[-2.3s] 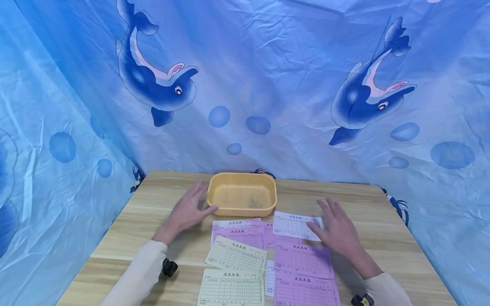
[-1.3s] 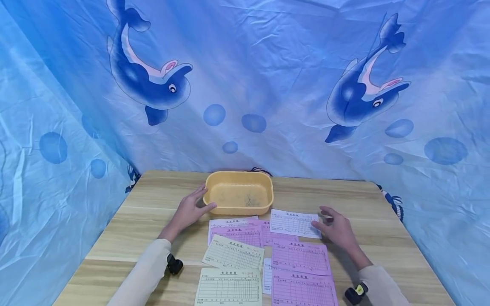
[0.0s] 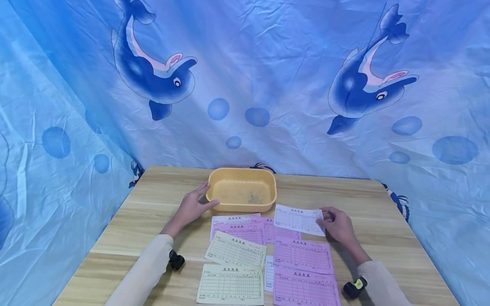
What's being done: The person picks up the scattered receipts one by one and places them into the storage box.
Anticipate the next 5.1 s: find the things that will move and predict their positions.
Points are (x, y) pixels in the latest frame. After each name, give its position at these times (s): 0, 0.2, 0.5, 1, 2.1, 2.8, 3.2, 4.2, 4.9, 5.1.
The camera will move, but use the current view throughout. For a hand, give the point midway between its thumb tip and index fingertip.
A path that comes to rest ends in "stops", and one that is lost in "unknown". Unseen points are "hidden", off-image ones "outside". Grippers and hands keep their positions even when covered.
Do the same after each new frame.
white receipt: (299, 220) (299, 218) (303, 215) (311, 206) (296, 176) (265, 171) (250, 173) (236, 184) (235, 192) (235, 192)
right hand: (317, 217) (318, 217) (323, 214) (332, 205) (315, 176) (283, 168) (266, 169) (248, 179) (250, 179) (254, 173)

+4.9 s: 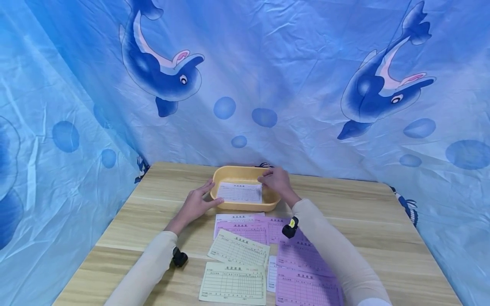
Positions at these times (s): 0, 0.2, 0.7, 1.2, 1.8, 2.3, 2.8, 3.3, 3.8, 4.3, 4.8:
pink receipt: (300, 258) (300, 258) (300, 258) (300, 258) (300, 258) (300, 258) (309, 256) (309, 256) (308, 255) (311, 246) (310, 226)
right hand: (256, 179) (260, 173) (274, 175) (297, 196) (320, 226) (328, 242) (328, 249) (329, 251) (328, 252) (330, 246) (331, 227)

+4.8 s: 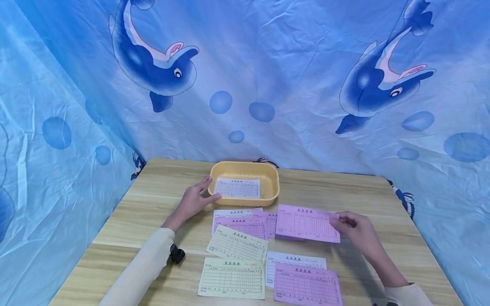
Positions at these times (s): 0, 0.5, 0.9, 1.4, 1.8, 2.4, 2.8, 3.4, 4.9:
pink receipt: (308, 224) (295, 204) (282, 188) (266, 173) (255, 171) (243, 173) (237, 178) (236, 184) (238, 187)
right hand: (329, 222) (317, 202) (302, 185) (284, 172) (273, 168) (259, 170) (252, 173) (248, 176) (304, 211)

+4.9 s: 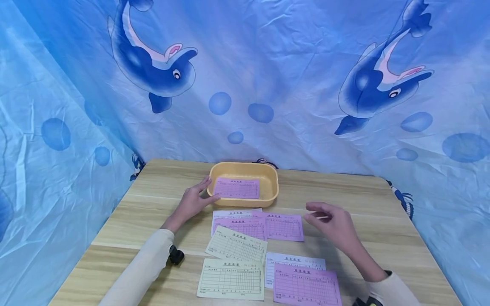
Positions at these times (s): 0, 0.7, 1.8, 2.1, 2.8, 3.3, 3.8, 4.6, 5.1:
pink receipt: (306, 285) (306, 285) (307, 285) (306, 284) (310, 276) (308, 258) (299, 232) (277, 198) (264, 184)
right hand: (303, 212) (321, 257) (324, 282) (323, 282) (327, 278) (327, 256) (317, 232) (295, 197) (281, 182)

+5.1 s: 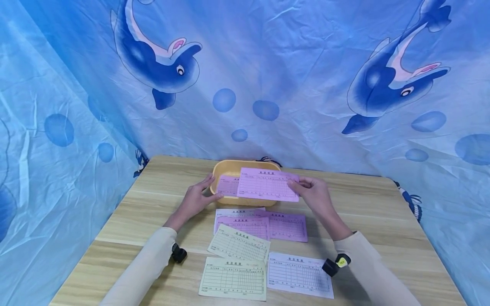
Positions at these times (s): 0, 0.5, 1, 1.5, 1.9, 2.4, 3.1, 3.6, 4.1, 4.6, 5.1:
pink receipt: (268, 184) (258, 177) (248, 176) (241, 180) (239, 183) (240, 187) stops
right hand: (286, 182) (274, 172) (263, 172) (254, 176) (251, 177) (255, 173) (280, 178) (305, 208) (314, 240) (318, 257) (318, 264)

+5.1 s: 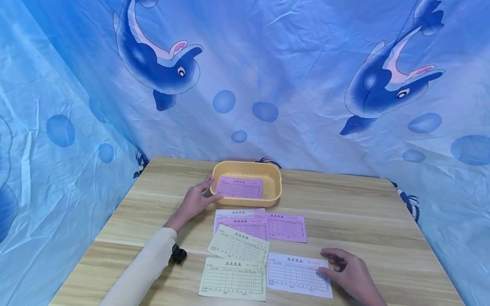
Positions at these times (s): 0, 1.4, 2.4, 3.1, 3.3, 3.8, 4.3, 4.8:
white receipt: (299, 275) (299, 272) (303, 255) (296, 232) (294, 226) (286, 209) (272, 191) (257, 175)
right hand: (317, 264) (318, 266) (323, 250) (316, 225) (314, 219) (307, 201) (293, 183) (276, 170)

